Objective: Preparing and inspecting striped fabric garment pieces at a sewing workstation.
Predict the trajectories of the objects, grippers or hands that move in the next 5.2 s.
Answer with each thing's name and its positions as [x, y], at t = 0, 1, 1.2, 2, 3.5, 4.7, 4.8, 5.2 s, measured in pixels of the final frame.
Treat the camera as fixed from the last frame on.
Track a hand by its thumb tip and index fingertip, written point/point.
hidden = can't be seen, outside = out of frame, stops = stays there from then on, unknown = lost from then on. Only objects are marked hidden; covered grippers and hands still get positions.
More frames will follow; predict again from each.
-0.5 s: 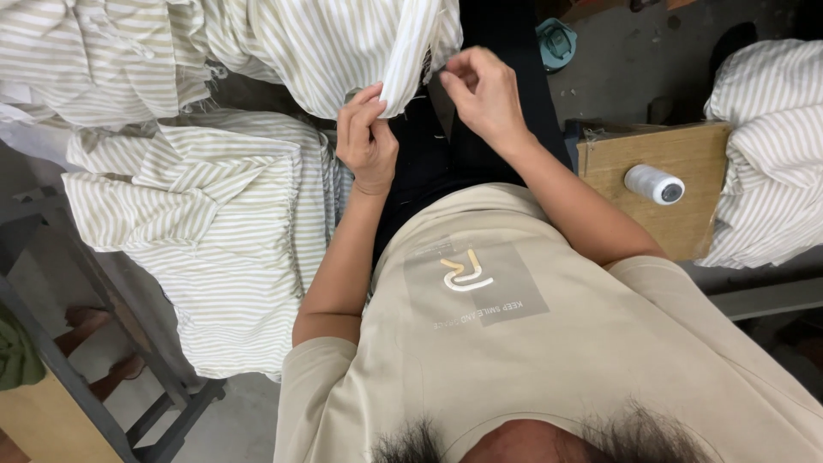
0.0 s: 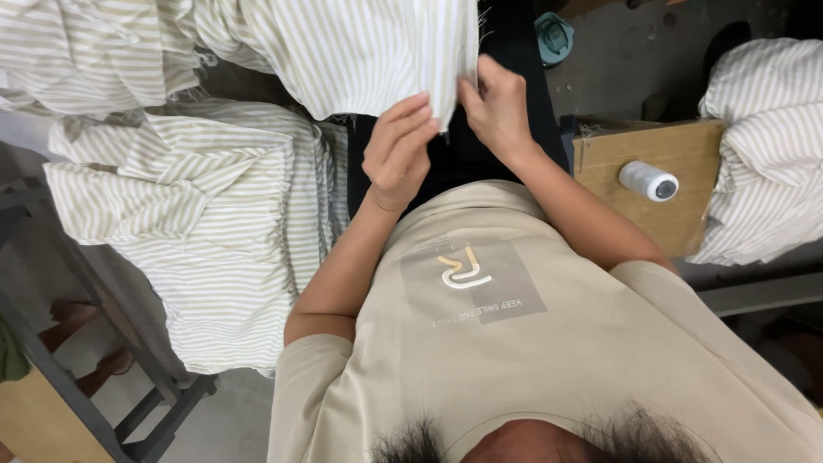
beige-and-white striped garment: [360, 45] [382, 59] [373, 54] outside outside outside outside outside
left hand: [428, 121]/[434, 119] [449, 125]/[464, 121] [449, 122]/[461, 114] [432, 128]/[453, 140] [428, 111]/[444, 130] [440, 68]/[459, 88] [444, 66]/[461, 87] outside
right hand: [460, 73]/[476, 92] [468, 122]/[468, 146] [464, 131]/[459, 148] outside outside outside outside outside

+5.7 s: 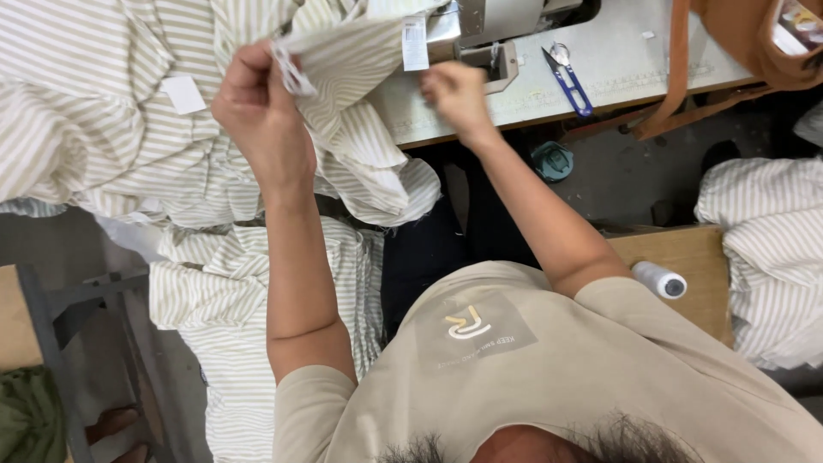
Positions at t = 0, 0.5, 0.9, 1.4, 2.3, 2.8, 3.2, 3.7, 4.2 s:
beige-and-white striped garment: [354, 103] [378, 115] [372, 117] [373, 117] [372, 116] [372, 110] [366, 104] [364, 99] [361, 91]
left hand: [289, 50]/[293, 60] [435, 182]/[453, 195] [435, 182]/[453, 194] [436, 181]/[454, 192] [445, 184]/[457, 195] [444, 162]/[457, 174] [445, 158]/[456, 172] [445, 105]/[455, 120] [445, 31]/[440, 49]
right hand: [427, 84]/[417, 79] [458, 70]/[447, 73] [454, 69]/[444, 61] [449, 66]/[452, 81] [445, 66]/[447, 72] [445, 48]/[437, 44] [444, 55]/[437, 53] [450, 50]/[440, 50] [458, 29]/[446, 55]

